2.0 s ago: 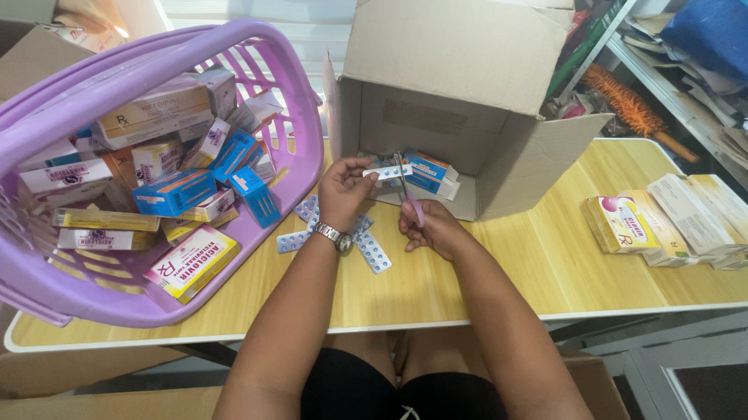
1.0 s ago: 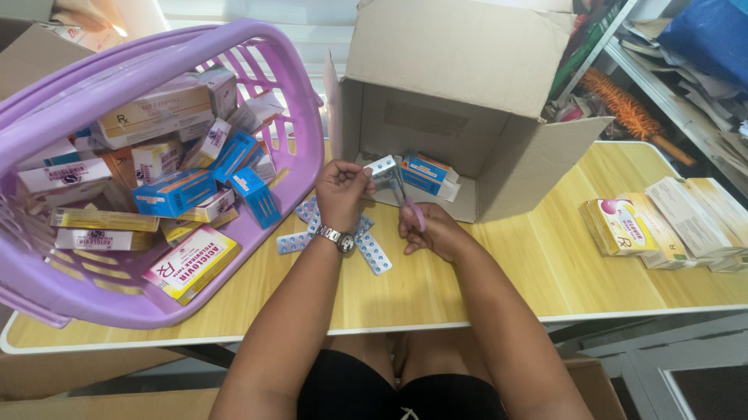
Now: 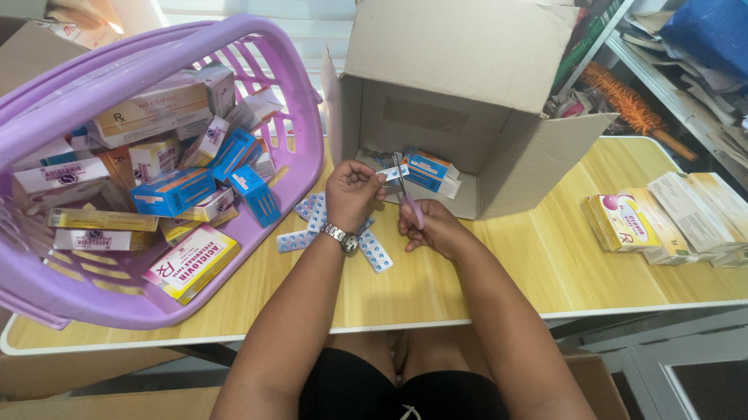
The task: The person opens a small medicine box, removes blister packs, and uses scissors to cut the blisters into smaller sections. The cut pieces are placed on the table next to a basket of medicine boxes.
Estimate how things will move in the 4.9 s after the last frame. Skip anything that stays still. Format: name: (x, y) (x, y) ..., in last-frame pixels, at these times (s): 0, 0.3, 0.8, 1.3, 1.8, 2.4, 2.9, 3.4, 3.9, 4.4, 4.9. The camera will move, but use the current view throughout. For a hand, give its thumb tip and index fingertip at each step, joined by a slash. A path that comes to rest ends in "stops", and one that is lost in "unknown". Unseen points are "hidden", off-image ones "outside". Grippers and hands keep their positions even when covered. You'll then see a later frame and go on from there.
left hand: (381, 177)/(371, 174) (376, 172)/(369, 168) (387, 178)/(382, 174) (386, 177)/(380, 168) (386, 178)/(380, 167) (381, 174)/(381, 166) (382, 175)/(382, 167) (381, 173)/(383, 167) (375, 168)/(375, 163) (385, 175)/(387, 169) (385, 175)/(387, 170)

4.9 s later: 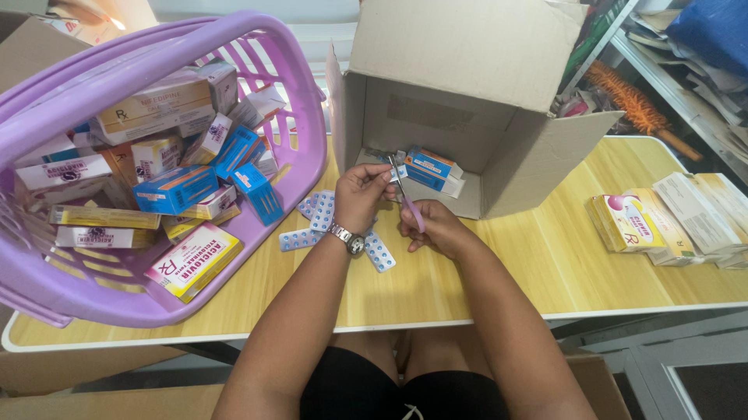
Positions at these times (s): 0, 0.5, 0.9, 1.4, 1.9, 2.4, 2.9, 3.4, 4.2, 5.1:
narrow blister strip: (396, 173) (380, 174) hidden hidden hidden hidden hidden hidden hidden hidden
blister pack of blue pills: (309, 208) (309, 208) (309, 208) (309, 208) (346, 196) (346, 202) (389, 197) (361, 143) (387, 156) (381, 156)
left hand: (388, 174)/(390, 169) (379, 182)/(371, 176) (379, 177)/(375, 160) (345, 196)/(343, 185) (348, 190)/(345, 180) (339, 213)/(334, 195) (389, 177)/(390, 165) (365, 165)/(344, 120) (384, 178)/(372, 129) (382, 178)/(371, 129)
right hand: (402, 210)/(404, 223) (402, 206)/(404, 220) (396, 208)/(397, 220) (396, 210)/(397, 221) (395, 212)/(397, 222) (396, 212)/(397, 221) (405, 209)/(405, 193) (399, 224)/(404, 224) (398, 215)/(398, 220) (396, 212)/(398, 222)

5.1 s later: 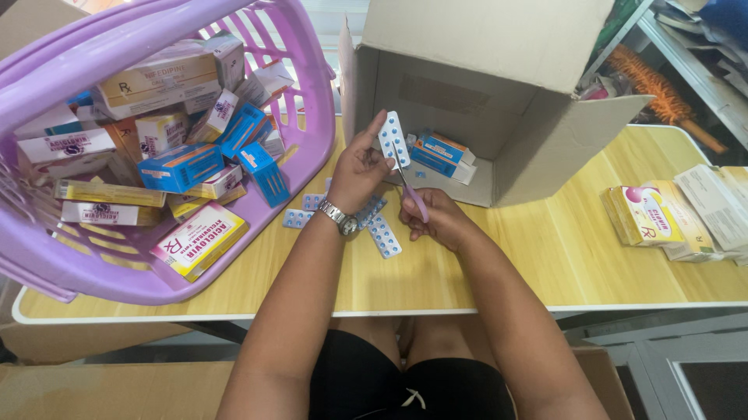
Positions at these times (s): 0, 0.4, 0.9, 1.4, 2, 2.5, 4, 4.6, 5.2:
blister pack of blue pills: (394, 140) (394, 140) (393, 139) (392, 140) (392, 140) (391, 139) (402, 151) (410, 158) (404, 160)
left hand: (393, 164)/(383, 113) (393, 164)/(383, 113) (393, 163)/(382, 113) (392, 162)/(381, 113) (392, 163)/(380, 113) (391, 162)/(381, 112) (400, 173)/(386, 121) (406, 183)/(403, 132) (405, 186)/(400, 135)
right hand: (406, 199)/(407, 210) (405, 199)/(406, 211) (402, 200)/(406, 213) (400, 202)/(403, 214) (399, 203)/(402, 212) (400, 203)/(402, 213) (403, 197)/(406, 211) (413, 183)/(405, 195) (408, 190)/(408, 205)

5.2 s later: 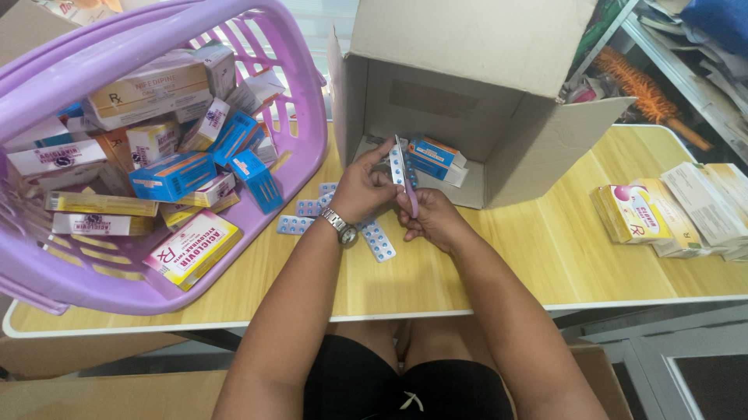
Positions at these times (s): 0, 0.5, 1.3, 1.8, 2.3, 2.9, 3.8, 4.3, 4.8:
blister pack of blue pills: (396, 165) (366, 152) (382, 162) (381, 161) (371, 158) (386, 160) (387, 156) (389, 152) (395, 156)
cut half of blister pack: (411, 173) (396, 187) stops
left hand: (398, 191)/(392, 140) (375, 155)/(356, 124) (383, 161)/(366, 128) (381, 160)/(366, 128) (376, 157)/(354, 129) (386, 163)/(369, 132) (377, 158)/(352, 138) (375, 156)/(354, 136) (380, 159)/(362, 138)

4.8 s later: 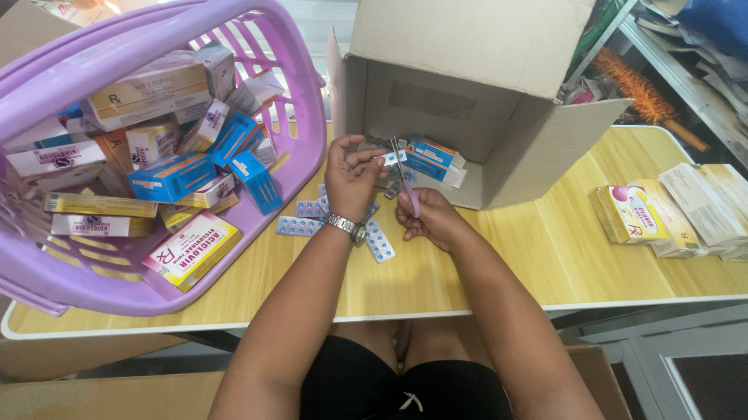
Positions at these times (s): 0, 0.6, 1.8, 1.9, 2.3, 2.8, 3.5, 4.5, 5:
pink-handled scissors: (403, 180) (394, 185) (402, 178) (410, 174) (418, 170) (428, 164) (407, 187) (431, 170) (442, 166)
blister pack of blue pills: (394, 157) (370, 151) (373, 161) hidden hidden hidden hidden hidden hidden
cut half of blister pack: (394, 188) (394, 188) (394, 188) (394, 188) (394, 188) (397, 185) (389, 167) (396, 176) (393, 165)
left hand: (379, 160)/(361, 139) (360, 153)/(346, 142) (368, 162)/(354, 147) (367, 168)/(357, 152) (375, 166)/(380, 158) (404, 206)/(384, 196) (362, 159)/(371, 143) (377, 167)/(385, 151) (381, 163)/(379, 152)
right hand: (400, 193)/(402, 209) (396, 202)/(396, 212) (398, 196)/(399, 208) (403, 191)/(403, 206) (409, 184)/(407, 201) (415, 180)/(416, 192) (404, 202)/(405, 214) (412, 189)/(426, 176) (410, 192)/(419, 182)

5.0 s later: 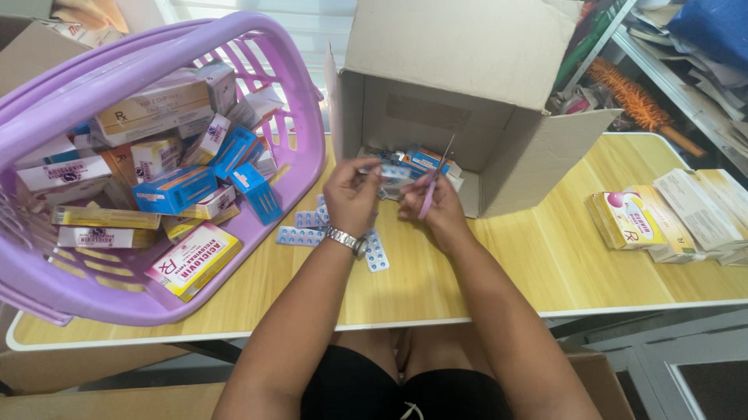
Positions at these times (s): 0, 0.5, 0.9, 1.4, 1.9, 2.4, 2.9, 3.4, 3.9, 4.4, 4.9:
pink-handled scissors: (438, 173) (395, 194) (402, 189) (403, 189) (402, 187) (405, 184) (405, 181) (399, 190) (404, 185) (402, 184) (396, 195)
cut half of blister pack: (389, 173) (371, 161) (385, 167) (385, 167) (383, 167) (388, 162) (390, 160) (380, 156) (391, 163) (390, 161) (382, 160)
left hand: (378, 170)/(376, 160) (362, 161)/(354, 156) (378, 168)/(371, 162) (376, 167)/(369, 160) (375, 167)/(366, 159) (373, 164)/(362, 153) (364, 162)/(366, 168) (360, 160)/(363, 167) (374, 166)/(375, 173) (372, 164)/(373, 171) (367, 163)/(370, 170)
right hand: (408, 199)/(416, 188) (393, 216)/(395, 220) (398, 206)/(398, 216) (399, 203)/(399, 215) (397, 202)/(398, 215) (397, 201)/(399, 215) (397, 199)/(400, 213) (398, 205)/(398, 217) (401, 198)/(401, 215) (397, 201)/(400, 217) (395, 210)/(394, 218)

